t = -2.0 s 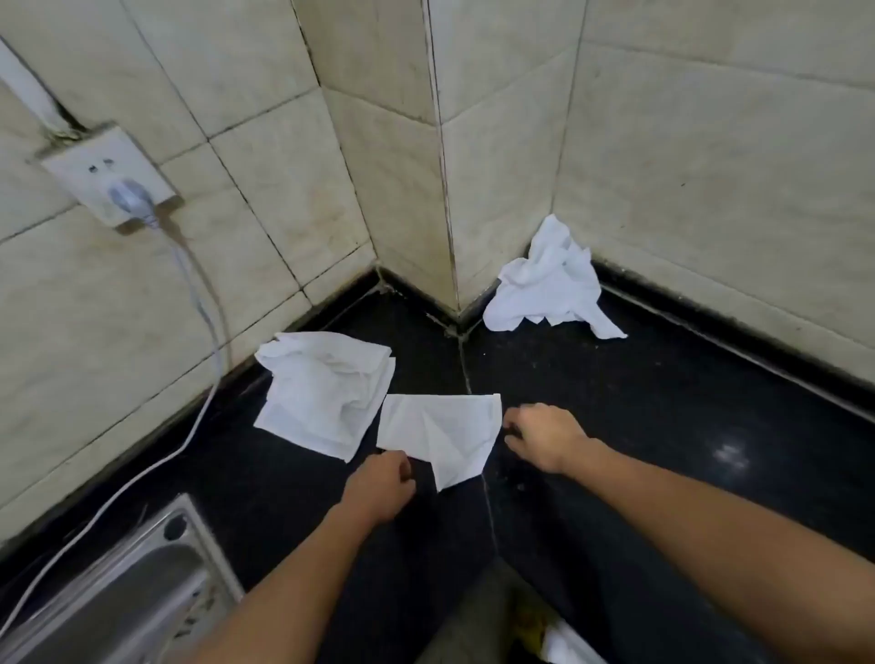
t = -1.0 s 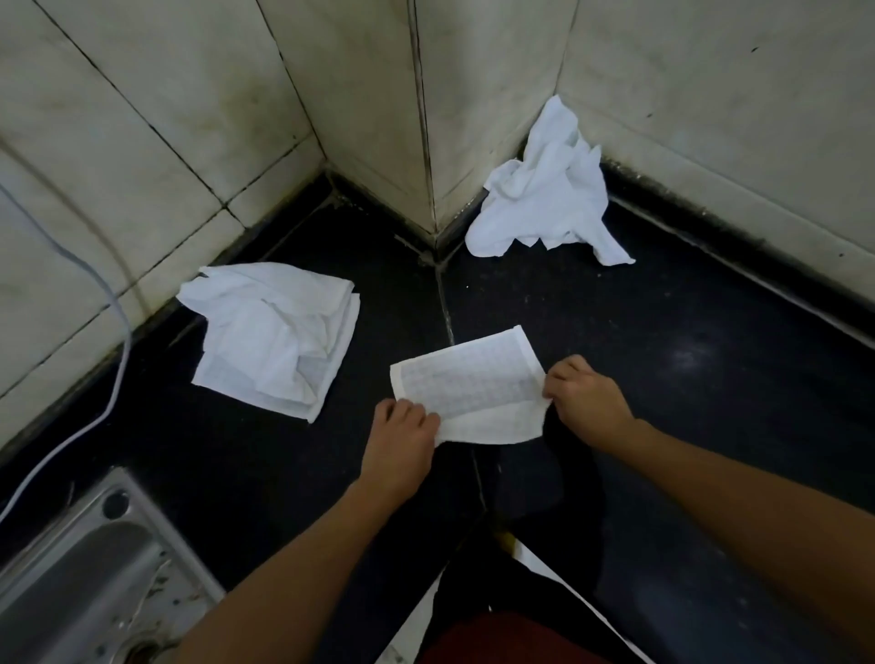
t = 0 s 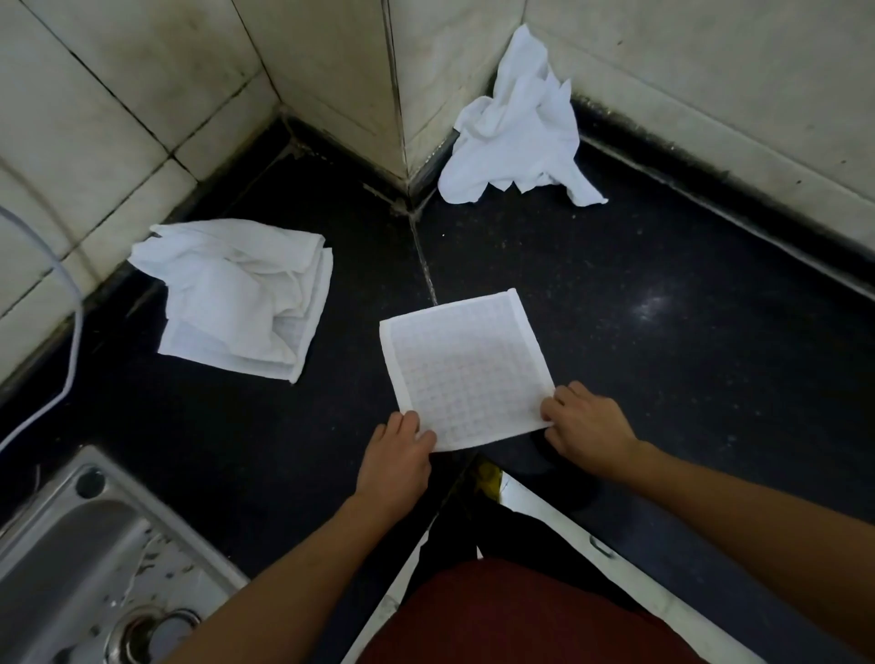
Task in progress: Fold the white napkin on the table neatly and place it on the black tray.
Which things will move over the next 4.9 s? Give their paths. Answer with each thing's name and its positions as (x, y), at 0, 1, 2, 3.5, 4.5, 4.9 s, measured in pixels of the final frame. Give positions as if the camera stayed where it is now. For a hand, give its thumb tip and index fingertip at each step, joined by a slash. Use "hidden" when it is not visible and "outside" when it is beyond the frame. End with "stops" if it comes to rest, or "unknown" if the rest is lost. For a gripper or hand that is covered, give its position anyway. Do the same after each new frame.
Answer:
white napkin: (466, 370) (462, 367) (460, 363) (408, 379) (420, 379) (452, 356)
left hand: (414, 475)/(417, 465) (381, 368)/(384, 389) (396, 419)/(399, 400) (362, 412)/(359, 395) (381, 404)/(373, 380) (364, 366)/(362, 358)
right hand: (553, 432)/(557, 423) (527, 327)/(528, 336) (521, 348)/(536, 335) (422, 353)/(418, 344) (415, 365)/(416, 351) (440, 340)/(464, 343)

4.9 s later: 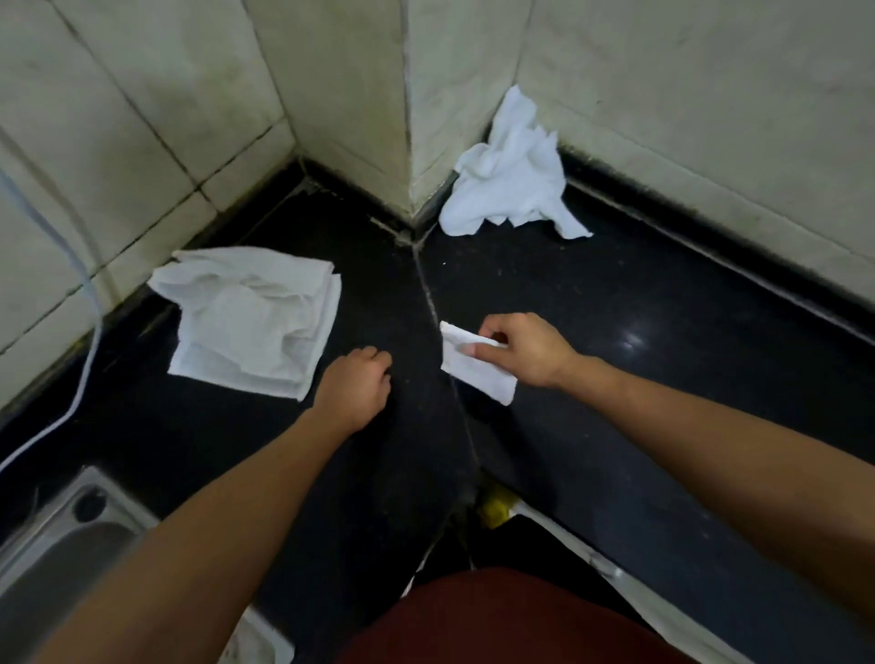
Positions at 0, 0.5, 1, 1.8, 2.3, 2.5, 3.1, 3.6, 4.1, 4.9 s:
white napkin: (477, 363) (845, 477) outside hidden hidden hidden outside outside outside hidden
left hand: (387, 373)/(385, 366) (667, 376)/(659, 363) outside unknown
right hand: (465, 348)/(486, 352) (835, 462)/(828, 457) outside unknown

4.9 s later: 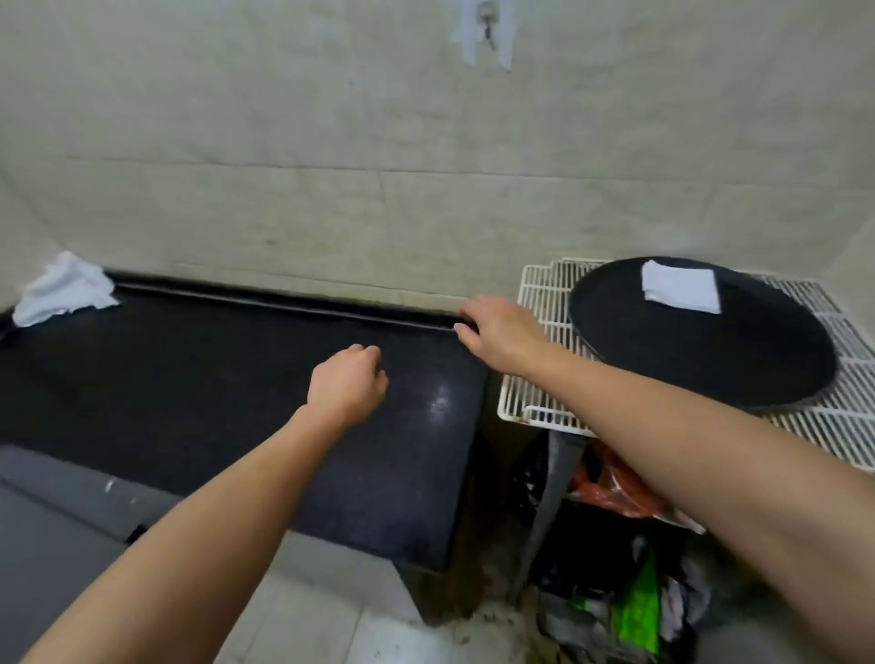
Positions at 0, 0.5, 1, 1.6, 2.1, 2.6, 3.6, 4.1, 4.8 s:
left hand: (383, 367)/(375, 366) outside outside outside outside outside outside outside outside
right hand: (458, 318)/(460, 310) (105, 412)/(120, 399) outside outside outside outside outside outside outside

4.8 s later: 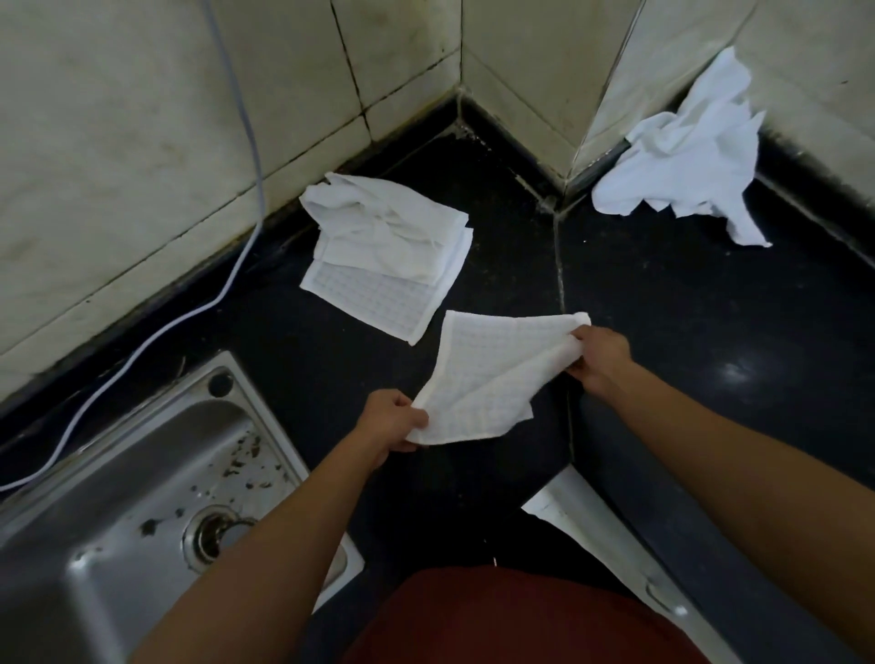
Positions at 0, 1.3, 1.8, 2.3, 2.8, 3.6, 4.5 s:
white napkin: (495, 372) (510, 388) (508, 379) (507, 382) (500, 378) (467, 383) (472, 386)
left hand: (427, 421)/(415, 414) (443, 458)/(448, 436) (446, 351)/(432, 364) (449, 352)/(440, 346) (444, 405)/(439, 392) (403, 413)/(398, 408) (439, 408)/(436, 416)
right hand: (570, 335)/(568, 329) (596, 434)/(590, 422) (571, 353)/(581, 366) (571, 354)/(594, 349) (551, 368)/(569, 367) (451, 367)/(457, 364) (439, 350)/(439, 344)

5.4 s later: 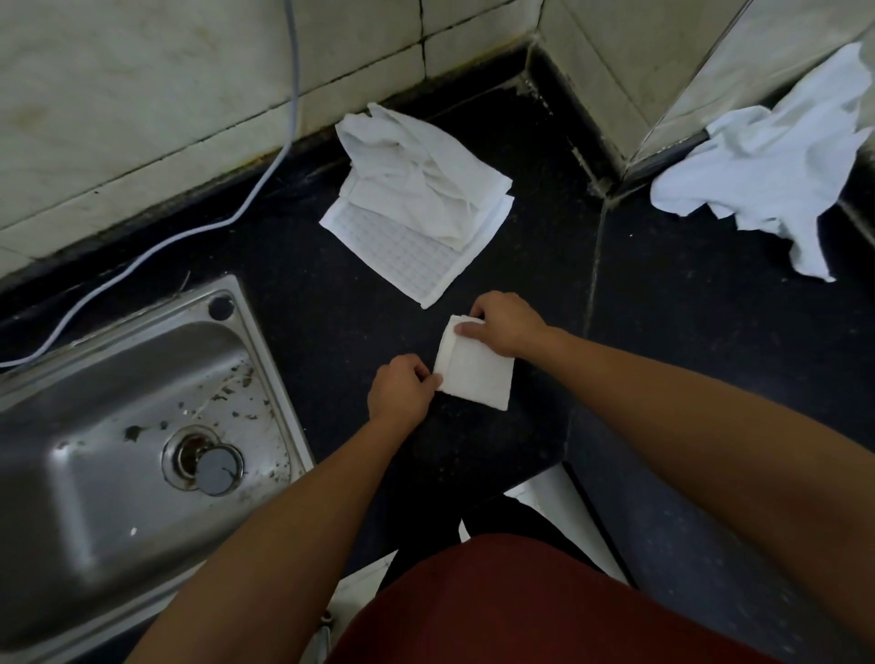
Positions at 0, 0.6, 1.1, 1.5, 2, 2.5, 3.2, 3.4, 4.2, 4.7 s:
white napkin: (476, 363) (538, 359) outside outside outside hidden hidden hidden hidden hidden
left hand: (439, 374)/(429, 381) (428, 372)/(420, 377) (621, 486)/(608, 476) outside outside unknown
right hand: (454, 328)/(472, 322) (525, 322)/(546, 322) (826, 612)/(841, 614) outside outside unknown

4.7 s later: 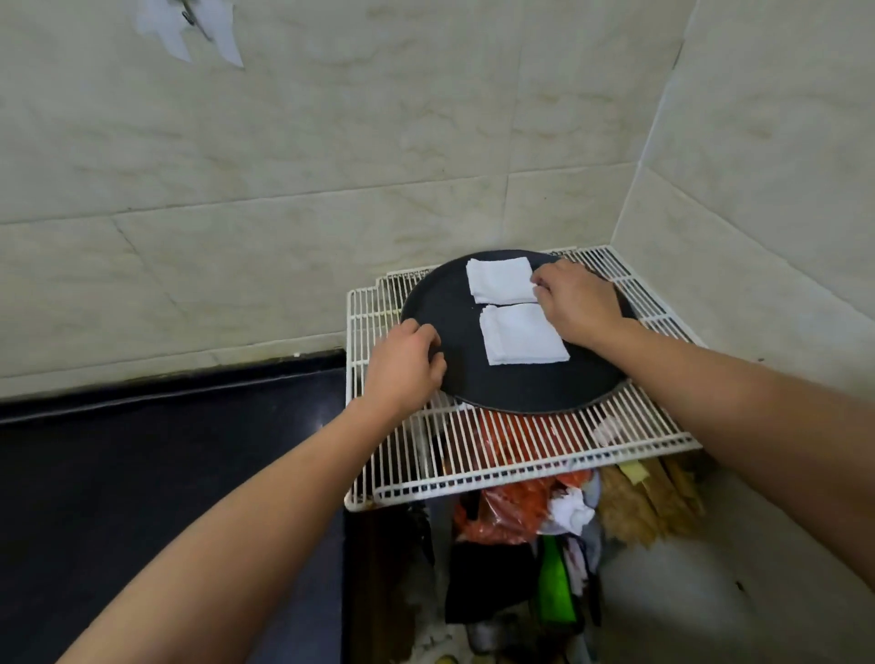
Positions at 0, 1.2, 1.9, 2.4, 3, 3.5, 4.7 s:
right hand: (538, 282)/(536, 278) outside outside outside outside outside outside

